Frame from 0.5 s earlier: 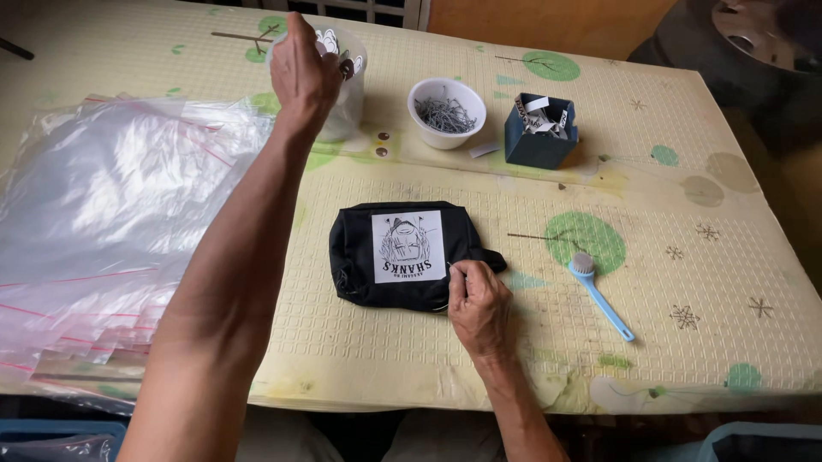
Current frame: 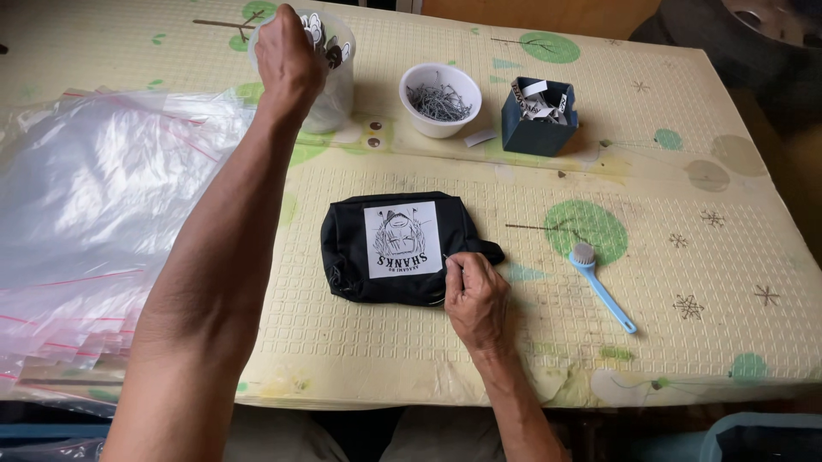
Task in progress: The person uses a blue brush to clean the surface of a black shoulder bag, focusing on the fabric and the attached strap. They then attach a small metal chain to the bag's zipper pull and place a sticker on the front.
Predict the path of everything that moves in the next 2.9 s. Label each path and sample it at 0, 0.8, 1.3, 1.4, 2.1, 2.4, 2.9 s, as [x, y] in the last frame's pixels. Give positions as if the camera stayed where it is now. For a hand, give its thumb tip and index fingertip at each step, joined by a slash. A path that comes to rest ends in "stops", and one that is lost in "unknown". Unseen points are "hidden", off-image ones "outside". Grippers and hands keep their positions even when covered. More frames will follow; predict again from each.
brown and white die-cut paper tag: hidden [418, 220] [444, 249] [444, 250] [446, 255] [445, 247] [449, 239]
left hand: [295, 59]/[292, 37] [409, 230]/[431, 208] [427, 263]/[459, 250] [425, 265]/[449, 262] [427, 270]/[463, 245] [429, 257]/[448, 217] [448, 256]/[454, 257]

